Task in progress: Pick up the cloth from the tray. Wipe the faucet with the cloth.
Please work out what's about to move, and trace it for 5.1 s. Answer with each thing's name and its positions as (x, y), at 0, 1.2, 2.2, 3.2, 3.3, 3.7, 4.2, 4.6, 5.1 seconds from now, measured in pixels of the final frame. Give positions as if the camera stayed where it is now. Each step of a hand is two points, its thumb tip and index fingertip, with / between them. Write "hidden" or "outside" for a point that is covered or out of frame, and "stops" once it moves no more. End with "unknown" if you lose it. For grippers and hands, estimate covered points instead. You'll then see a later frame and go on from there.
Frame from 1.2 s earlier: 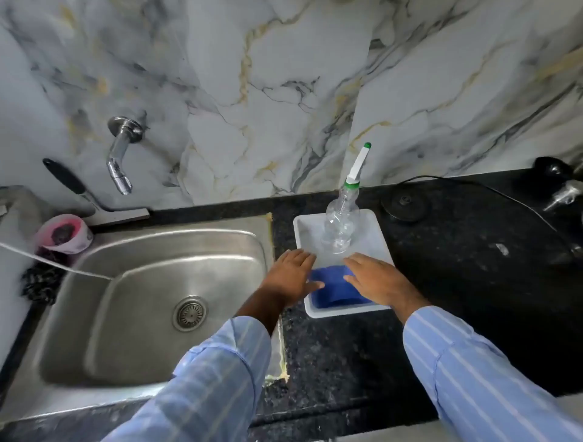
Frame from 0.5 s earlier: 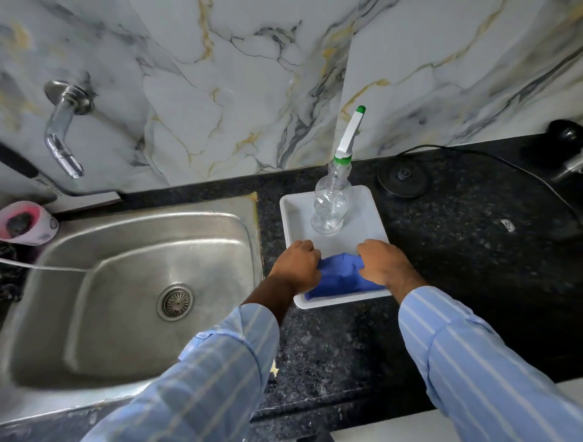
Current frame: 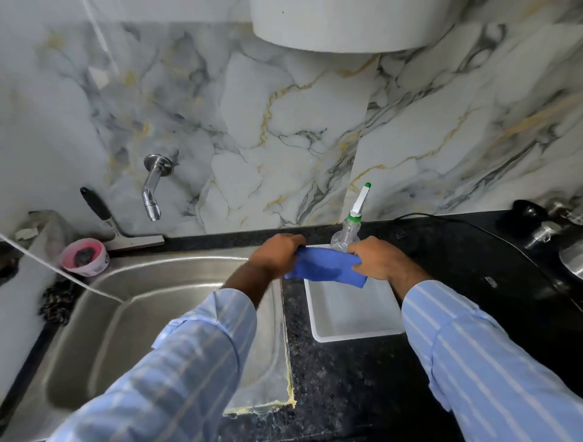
blue cloth: (326, 266) (156, 159) (172, 167) (163, 161) (162, 161) (168, 183) (161, 194) (164, 207) (168, 166)
left hand: (293, 253)/(301, 245) (121, 155)/(122, 151) (169, 175)/(173, 182) (166, 166)/(171, 176) (166, 169)/(169, 176) (160, 185)/(150, 182) (160, 200)/(145, 186) (167, 218)/(148, 200) (164, 165)/(164, 180)
right hand: (359, 264)/(355, 258) (185, 156)/(199, 148) (169, 95)/(158, 57) stops

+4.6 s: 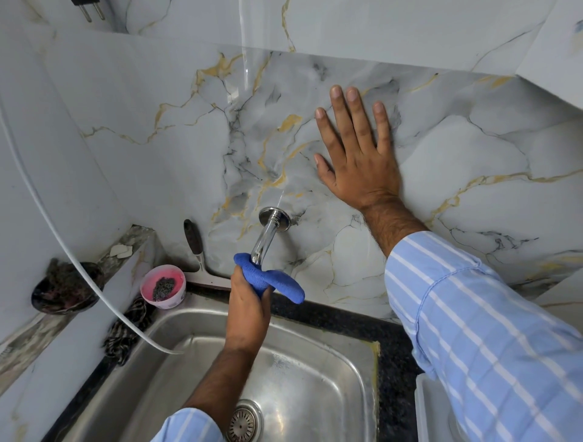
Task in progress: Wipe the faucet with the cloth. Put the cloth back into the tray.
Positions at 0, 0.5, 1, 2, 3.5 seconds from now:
blue cloth: (268, 278) (287, 228) (277, 239) (265, 279) (387, 386)
left hand: (266, 291)/(252, 263) (283, 224)/(276, 241) (276, 242)/(277, 253) (270, 284)/(247, 280) (349, 386)/(336, 362)
right hand: (323, 148)/(330, 104) (323, 148)/(330, 105) (324, 147)/(331, 103) (321, 149)/(328, 103) (430, 366)/(437, 348)

